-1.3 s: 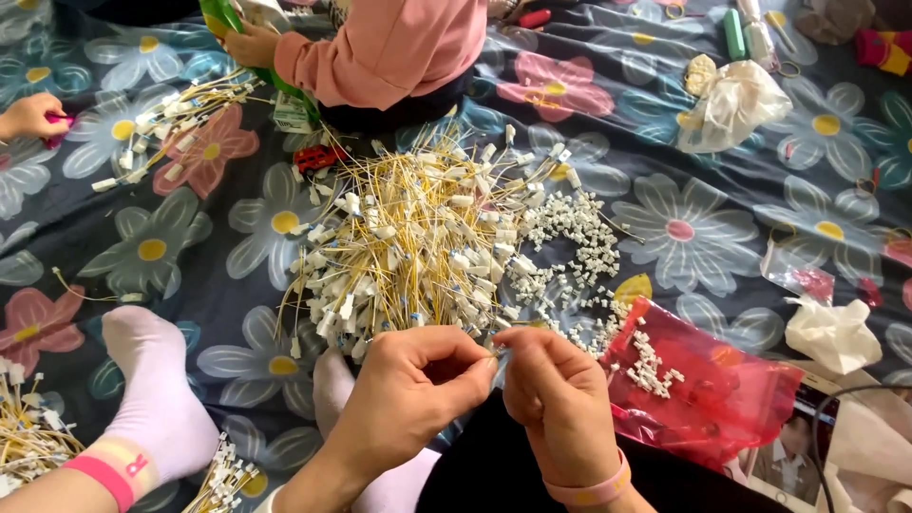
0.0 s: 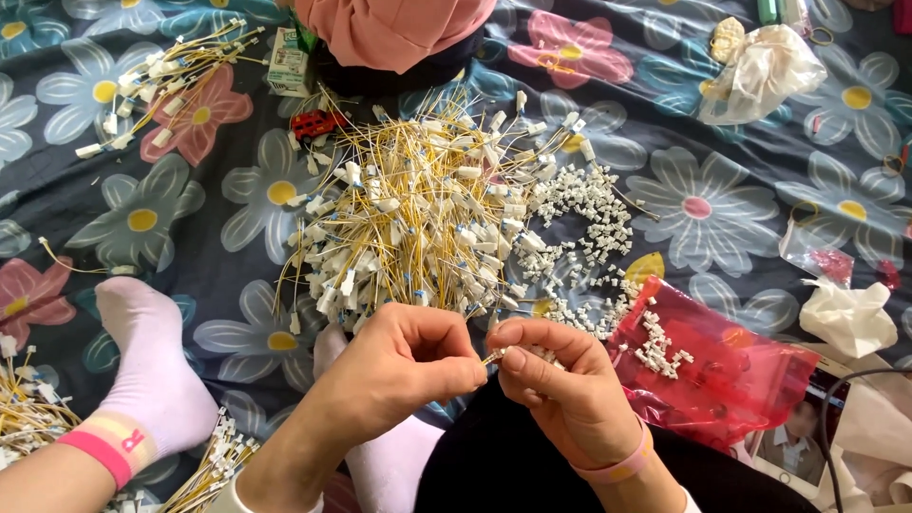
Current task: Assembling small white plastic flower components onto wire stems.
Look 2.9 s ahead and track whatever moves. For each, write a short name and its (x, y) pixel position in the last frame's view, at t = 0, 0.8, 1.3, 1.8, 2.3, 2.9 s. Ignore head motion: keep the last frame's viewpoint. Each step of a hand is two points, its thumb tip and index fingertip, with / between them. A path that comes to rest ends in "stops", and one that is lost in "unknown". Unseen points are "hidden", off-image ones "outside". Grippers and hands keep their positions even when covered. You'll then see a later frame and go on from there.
yellow wire stem with white ends: (473, 368) (419, 324) (423, 340) (405, 327) (394, 324) (438, 369)
yellow wire stem with blue-white end: hidden hidden hidden (457, 332) (448, 358) (459, 413)
small white plastic flower component: (500, 352) (489, 334) (484, 327) (448, 310) (394, 285) (459, 343)
left hand: (484, 373)/(460, 388) (459, 319)/(455, 327) (450, 326)/(451, 340) (462, 268)/(448, 295) (457, 285)/(469, 293) (522, 370)/(494, 412)
right hand: (510, 358)/(498, 341) (557, 291)/(539, 273) (548, 289)/(528, 283) (459, 380)/(449, 378) (448, 424)/(455, 422) (533, 327)/(521, 337)

